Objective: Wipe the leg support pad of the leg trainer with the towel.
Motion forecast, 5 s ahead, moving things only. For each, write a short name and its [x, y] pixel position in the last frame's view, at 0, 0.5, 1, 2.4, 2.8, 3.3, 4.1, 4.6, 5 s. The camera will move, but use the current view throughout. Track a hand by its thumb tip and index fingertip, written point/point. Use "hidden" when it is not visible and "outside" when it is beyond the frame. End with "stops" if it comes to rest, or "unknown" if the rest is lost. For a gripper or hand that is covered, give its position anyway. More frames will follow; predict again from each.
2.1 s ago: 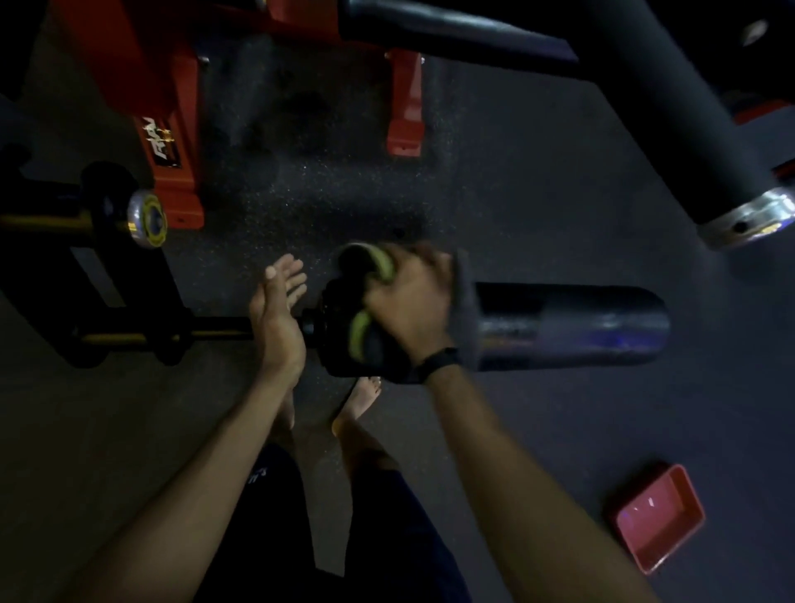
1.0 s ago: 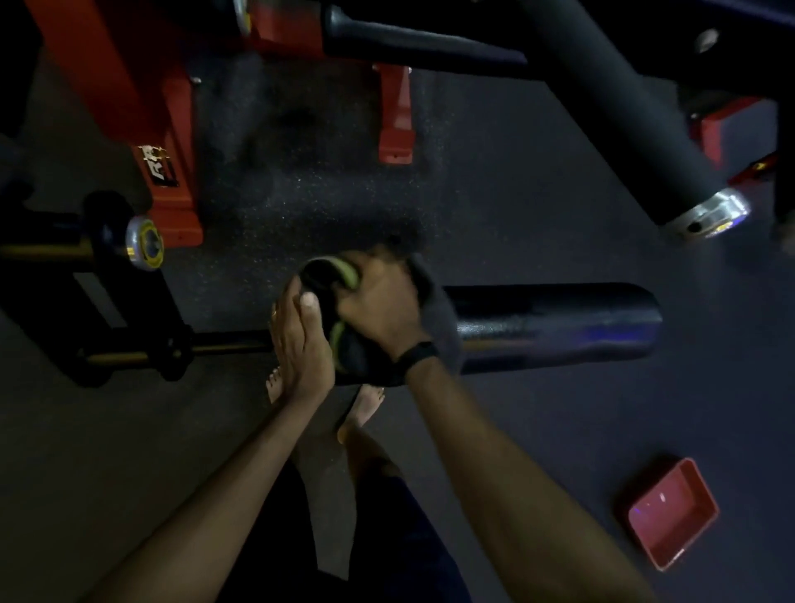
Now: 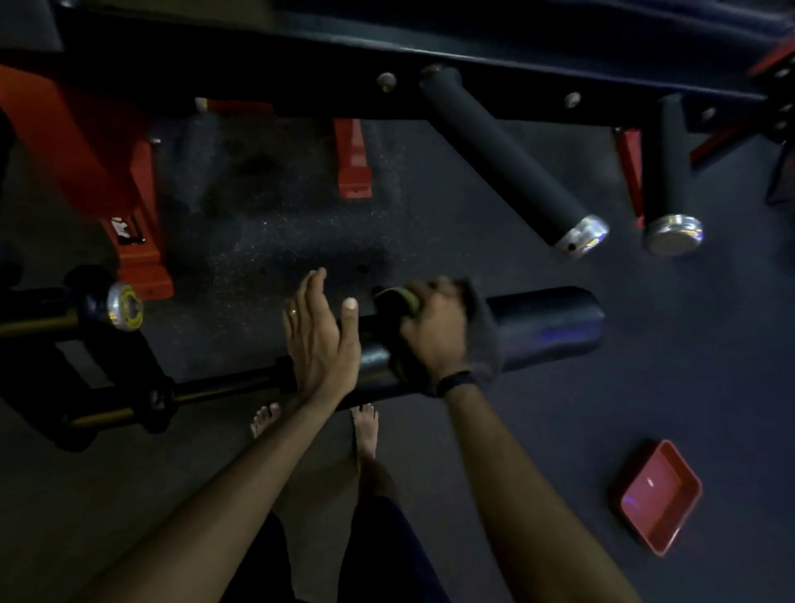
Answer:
dark gray towel with green trim: [437, 336] [491, 330] [478, 334] [511, 330] [421, 356] [429, 348] [487, 338] [462, 340] [442, 340]
black cylindrical leg roller pad: [447, 342] [451, 345] [457, 344] [461, 344] [460, 343] [459, 343] [463, 345] [468, 345] [457, 346]
left hand: [347, 297]/[320, 268] [391, 299]/[369, 327] [378, 331]/[361, 316] [369, 319]/[352, 322] [364, 340]/[344, 328] [368, 339]/[346, 327] [370, 339]/[348, 321] [373, 347]/[350, 327] [380, 334]/[357, 337]
right hand: [400, 319]/[404, 297] [456, 317]/[454, 292] [441, 314]/[445, 290] [498, 309]/[500, 279] [387, 345]/[385, 305] [395, 331]/[391, 301] [474, 312]/[471, 280] [453, 307]/[451, 281] [417, 317]/[415, 290]

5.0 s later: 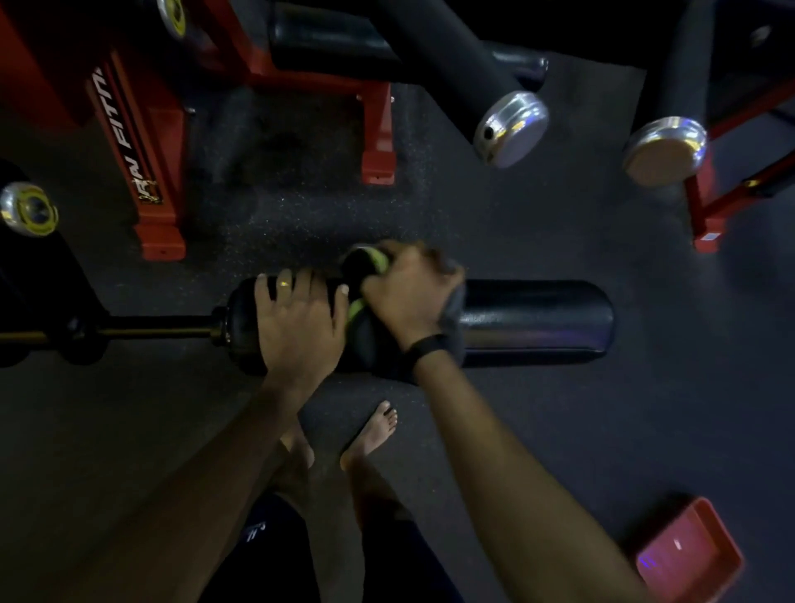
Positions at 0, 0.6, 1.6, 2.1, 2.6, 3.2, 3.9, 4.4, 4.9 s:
dark gray towel with green trim: [400, 313] [448, 321] [394, 317] [390, 322] [420, 305] [455, 315] [527, 314] [517, 316] [516, 313]
left hand: [330, 297]/[309, 299] [326, 275]/[312, 288] [320, 292]/[309, 284] [321, 297]/[306, 280] [323, 297]/[306, 279] [359, 276]/[343, 296] [355, 282]/[340, 281] [352, 284]/[338, 275] [356, 299]/[337, 278]
right hand: [372, 283]/[377, 253] [417, 257]/[432, 244] [358, 304]/[360, 272] [367, 327]/[370, 283] [394, 284]/[394, 258] [430, 306]/[435, 272] [515, 294]/[518, 263] [506, 299]/[510, 265] [506, 294]/[515, 262]

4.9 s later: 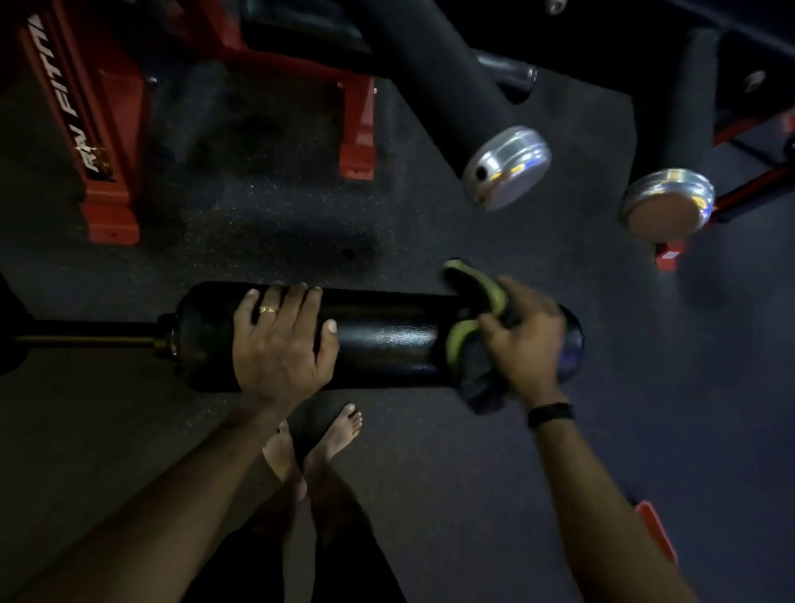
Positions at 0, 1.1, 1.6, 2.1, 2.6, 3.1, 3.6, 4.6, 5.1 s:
dark gray towel with green trim: [491, 336] [409, 351] [424, 320] [548, 337] [403, 350] [418, 339] [489, 337] [453, 354] [426, 340]
left hand: [323, 313]/[303, 288] [328, 318]/[301, 294] [320, 316]/[288, 293] [319, 322]/[287, 294] [314, 312]/[284, 297] [316, 304]/[295, 289] [312, 315]/[291, 286] [330, 282]/[309, 289] [327, 305]/[300, 289]
right hand: [482, 317]/[492, 282] [401, 350]/[399, 297] [398, 289]/[406, 273] [548, 315]/[550, 283] [387, 345]/[386, 293] [395, 341]/[392, 293] [482, 316]/[482, 280] [439, 365]/[451, 310] [417, 316]/[411, 277]

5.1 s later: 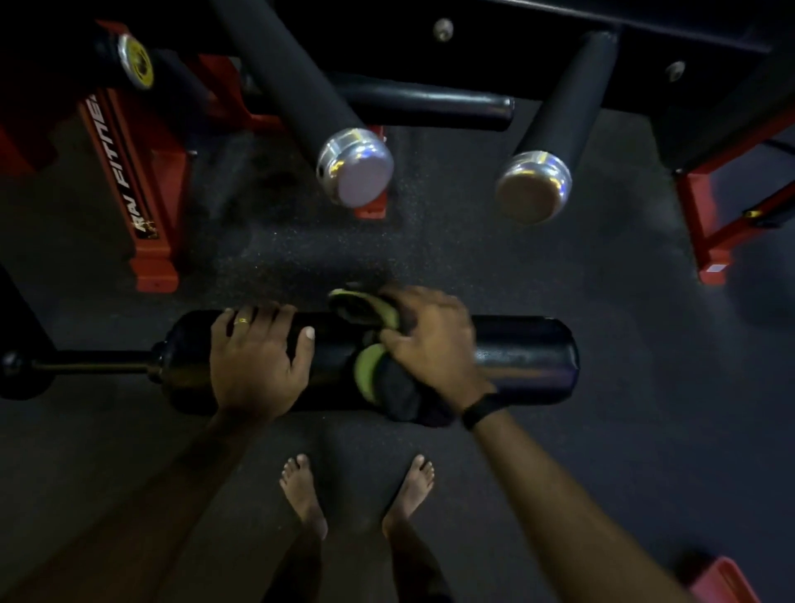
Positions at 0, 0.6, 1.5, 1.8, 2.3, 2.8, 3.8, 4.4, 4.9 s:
dark gray towel with green trim: [397, 357] [473, 359] [392, 362] [507, 361] [527, 350] [508, 349] [394, 358] [478, 335] [519, 342]
black cylindrical leg roller pad: [371, 362] [369, 359] [365, 361] [363, 361] [364, 363] [366, 356] [389, 361] [391, 359] [388, 355]
left hand: [303, 327]/[283, 315] [298, 370]/[270, 333] [311, 353]/[288, 327] [290, 324]/[279, 324] [302, 322]/[291, 316] [300, 339]/[284, 319] [305, 297]/[287, 321] [301, 327]/[279, 327] [300, 328]/[278, 321]
right hand: [384, 332]/[383, 297] [459, 324]/[465, 293] [363, 349]/[365, 309] [500, 339]/[505, 309] [526, 328]/[530, 307] [490, 319]/[494, 303] [382, 351]/[383, 317] [455, 301]/[492, 297] [498, 307]/[535, 299]

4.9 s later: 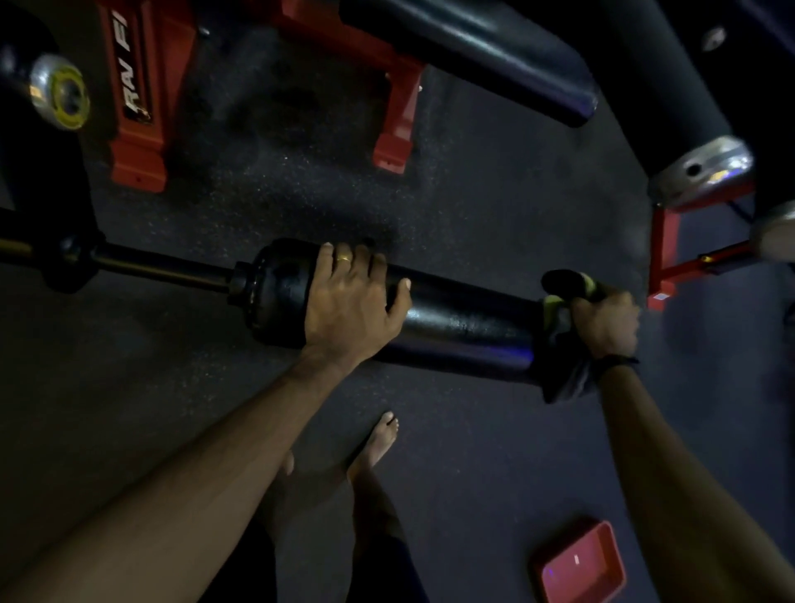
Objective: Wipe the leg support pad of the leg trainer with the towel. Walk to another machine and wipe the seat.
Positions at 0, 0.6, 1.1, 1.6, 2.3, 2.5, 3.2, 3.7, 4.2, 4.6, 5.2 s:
dark gray towel with green trim: [571, 336] [545, 367] [638, 496] hidden hidden hidden hidden hidden hidden hidden hidden
black cylindrical leg roller pad: [420, 318] [414, 305] [439, 318] [449, 322] stops
left hand: [397, 282]/[362, 267] [409, 350]/[364, 283] [733, 476]/[635, 459] unknown
right hand: [566, 301]/[590, 301] [535, 358]/[542, 321] [630, 483]/[640, 425] unknown

